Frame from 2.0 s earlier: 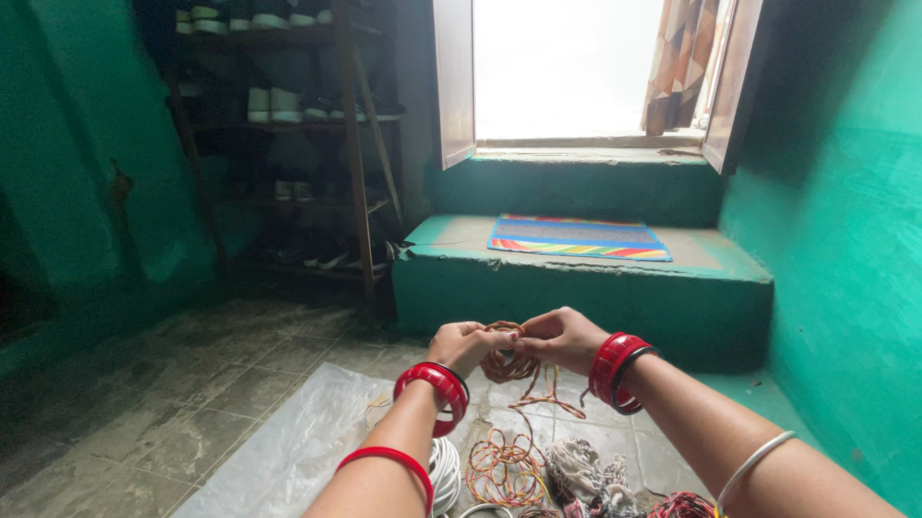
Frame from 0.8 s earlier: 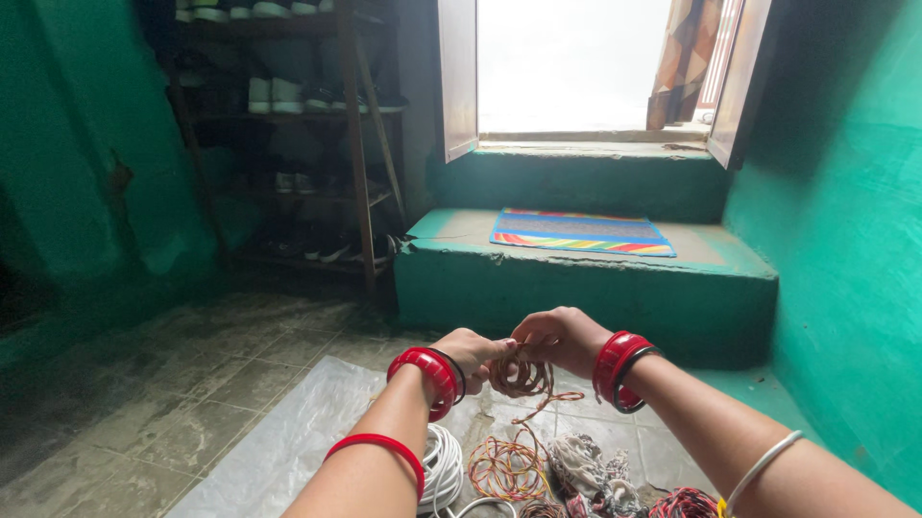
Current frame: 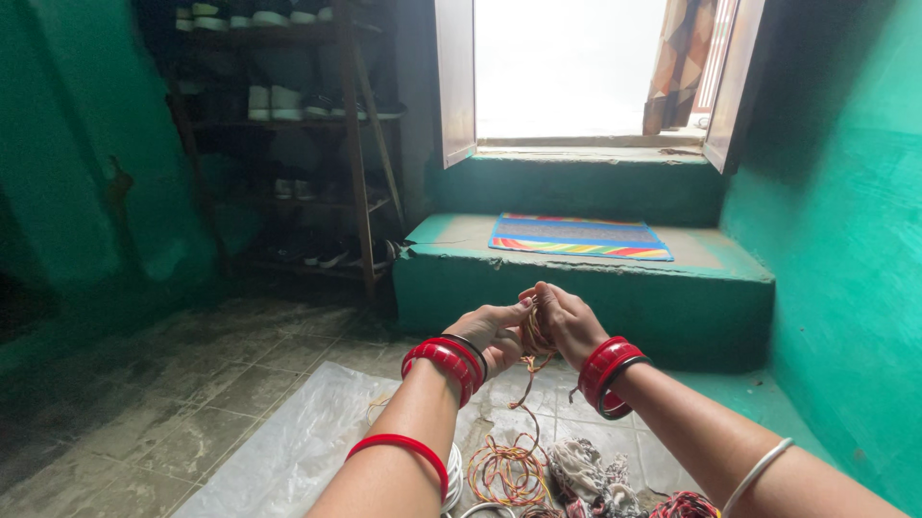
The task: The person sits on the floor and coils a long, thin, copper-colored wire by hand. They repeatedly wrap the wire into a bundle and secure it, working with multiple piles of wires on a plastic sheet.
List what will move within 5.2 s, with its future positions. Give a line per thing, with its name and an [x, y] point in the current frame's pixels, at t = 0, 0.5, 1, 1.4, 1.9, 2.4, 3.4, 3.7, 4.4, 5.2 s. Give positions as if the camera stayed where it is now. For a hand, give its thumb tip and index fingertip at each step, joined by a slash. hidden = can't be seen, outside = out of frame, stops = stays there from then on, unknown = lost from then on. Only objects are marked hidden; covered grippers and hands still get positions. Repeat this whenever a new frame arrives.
copper-colored twisted wire: [537, 328] [511, 287] [506, 264] [490, 251] [497, 247] [489, 299] [481, 388] [467, 397] [448, 313] [469, 322]
left hand: [525, 301]/[531, 300] [493, 271]/[501, 277] [499, 250]/[503, 261] [490, 241]/[492, 256] [502, 246]/[499, 257] [468, 283]/[475, 289] [489, 369]/[475, 374] [469, 389]/[453, 393] [440, 297]/[445, 310] [476, 326]/[466, 322]
right hand: [543, 284]/[523, 302] [533, 275]/[507, 300] [505, 323]/[490, 307] [484, 347]/[489, 326] [497, 356]/[492, 359] [535, 342]/[522, 339] [557, 353]/[559, 345] [526, 346]/[508, 327] [571, 362]/[564, 369] [513, 302]/[513, 328]

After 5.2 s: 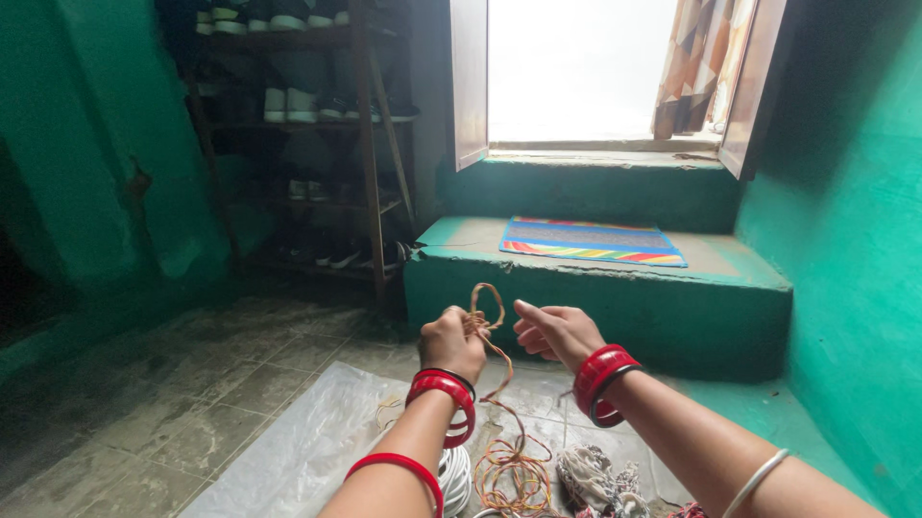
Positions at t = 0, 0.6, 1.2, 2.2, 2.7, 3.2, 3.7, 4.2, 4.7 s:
copper-colored twisted wire: [477, 324] [510, 338] [495, 357] [492, 297] [501, 327] [502, 389] [501, 409] [507, 386] [509, 377]
left hand: [484, 328]/[473, 323] [506, 352]/[510, 341] [488, 333]/[486, 353] [505, 294]/[509, 299] [517, 332]/[503, 336] [502, 370]/[504, 379] [504, 395]/[499, 401] [509, 348]/[509, 369] [505, 343]/[510, 362]
right hand: [521, 304]/[521, 330] [516, 309]/[524, 333] [562, 319]/[543, 301] [504, 376]/[501, 376] [509, 383]/[516, 383] [522, 399]/[518, 379] [513, 397]/[522, 373] [514, 368]/[528, 363] [526, 363]/[534, 362]

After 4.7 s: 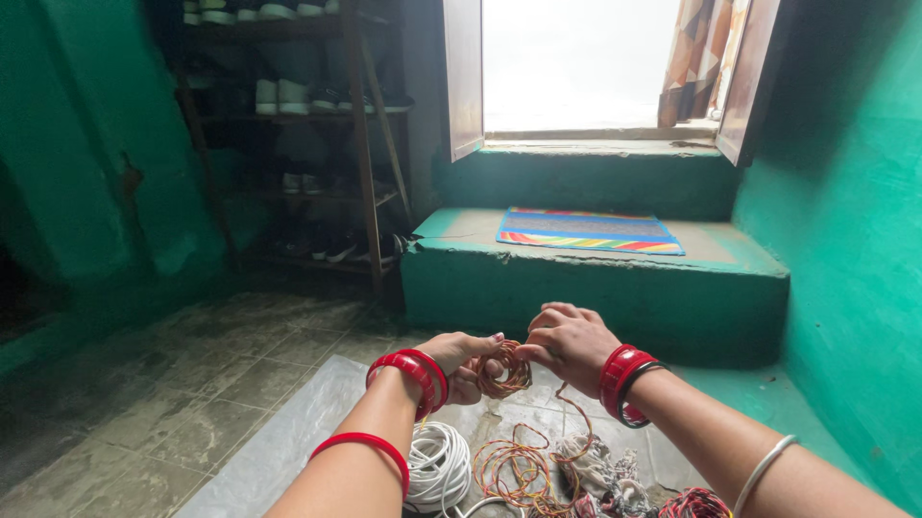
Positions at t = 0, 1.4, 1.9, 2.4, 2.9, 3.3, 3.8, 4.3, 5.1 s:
copper-colored twisted wire: [504, 368] [480, 288] [490, 311] [481, 358] [477, 398] [494, 391] [507, 360] [481, 308] [452, 284]
left hand: [499, 334]/[505, 353] [476, 272]/[481, 280] [507, 332]/[488, 319] [492, 365]/[471, 368] [504, 385]/[489, 402] [501, 359]/[491, 384] [498, 328]/[499, 343] [455, 287]/[464, 300] [474, 287]/[467, 295]
right hand: [521, 353]/[529, 353] [486, 371]/[475, 346] [501, 393]/[509, 380] [508, 375]/[507, 372] [504, 380]/[523, 375] [511, 365]/[526, 358] [522, 331]/[515, 329] [530, 324]/[520, 333] [509, 384]/[465, 362]

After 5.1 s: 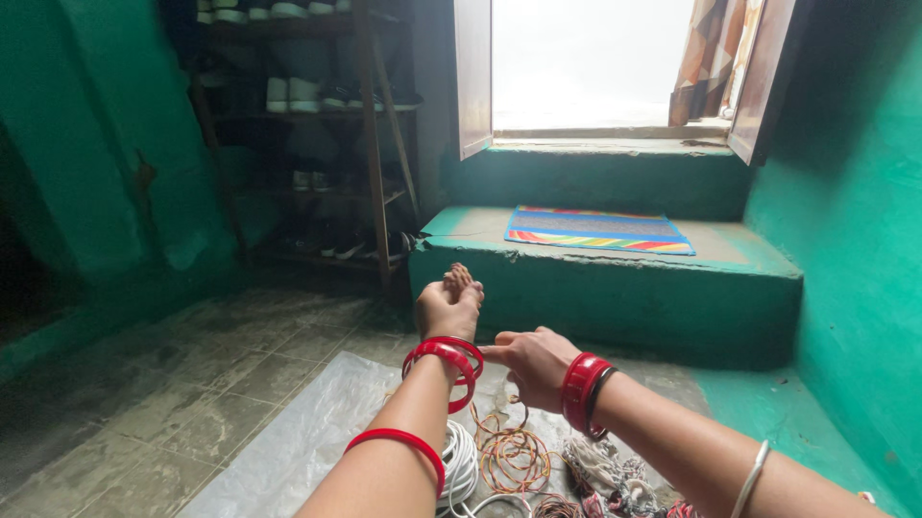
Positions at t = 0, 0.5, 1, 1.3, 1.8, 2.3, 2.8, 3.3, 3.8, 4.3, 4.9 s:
copper-colored twisted wire: [458, 281] [473, 323] [474, 323] [498, 347] [519, 326] [505, 283] [510, 268] [494, 272] [482, 349] [493, 376] [516, 326]
left hand: [480, 284]/[472, 292] [481, 336]/[473, 335] [479, 335]/[477, 343] [502, 331]/[496, 351] [501, 301]/[506, 311] [489, 264]/[497, 268] [497, 251]/[506, 267] [511, 284]/[497, 276] [495, 361]/[467, 359] [492, 350]/[498, 372] [504, 301]/[512, 322]
right hand: [515, 380]/[470, 358] [524, 373]/[523, 364] [512, 352]/[517, 337] [530, 317]/[520, 319] [540, 294]/[523, 295] [555, 259]/[505, 287] [532, 298]/[511, 292] [497, 385]/[479, 364] [521, 368]/[493, 366] [516, 332]/[513, 327] [536, 290]/[519, 311]

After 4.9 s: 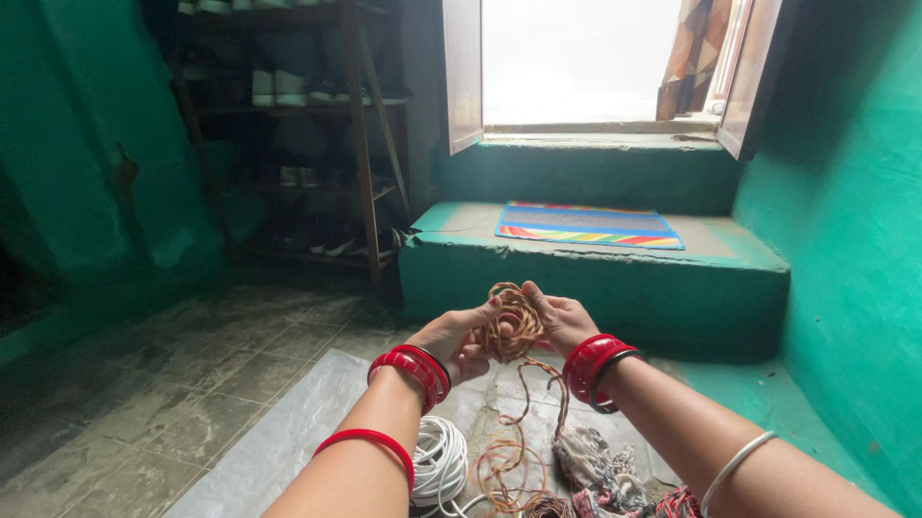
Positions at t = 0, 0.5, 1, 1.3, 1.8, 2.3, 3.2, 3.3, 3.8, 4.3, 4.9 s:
copper-colored twisted wire: [509, 322] [495, 292] [490, 316] [498, 336] [502, 325] [471, 293] [467, 279] [455, 280] [447, 285] [502, 272] [436, 291]
left hand: [496, 297]/[504, 318] [478, 271]/[489, 281] [477, 313]/[481, 316] [482, 338]/[489, 342] [492, 317]/[497, 325] [463, 275]/[468, 281] [460, 263]/[468, 268] [449, 266]/[456, 270] [448, 267]/[449, 270] [491, 265]/[496, 269] [434, 270]/[443, 278]
right hand: [529, 286]/[512, 307] [506, 305]/[497, 318] [512, 329]/[503, 339] [530, 326]/[525, 340] [539, 312]/[534, 326] [487, 365]/[484, 350] [526, 411]/[503, 346] [548, 395]/[518, 356] [562, 368]/[542, 341] [554, 370]/[546, 348] [535, 350]/[533, 344]

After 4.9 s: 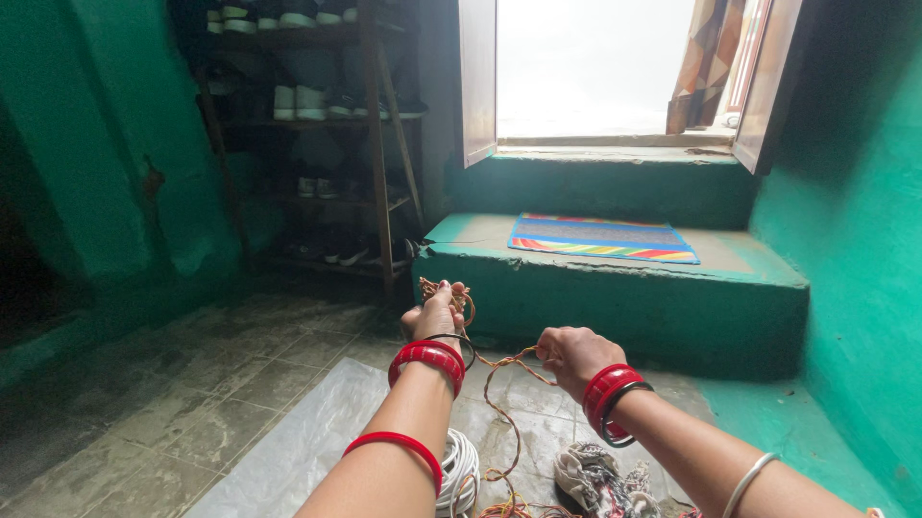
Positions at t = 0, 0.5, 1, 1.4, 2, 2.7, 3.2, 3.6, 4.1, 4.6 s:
copper-colored twisted wire: [447, 301] [444, 309] [493, 309] [510, 332] [506, 325] [510, 331] [511, 331] [490, 320] [474, 323] [510, 342]
left hand: [445, 281]/[454, 288] [447, 290]/[459, 301] [501, 325]/[494, 321] [526, 359]/[508, 340] [499, 332]/[506, 333] [501, 324]/[500, 345] [497, 309]/[497, 325] [457, 276]/[484, 302] [452, 286]/[467, 310] [500, 305]/[504, 334]
right hand: [545, 362]/[543, 356] [552, 330]/[549, 337] [526, 325]/[526, 324] [529, 349]/[511, 329] [510, 332]/[500, 285] [505, 400]/[512, 295] [523, 375]/[517, 315] [528, 342]/[527, 349] [528, 360]/[537, 379] [545, 385]/[527, 370]

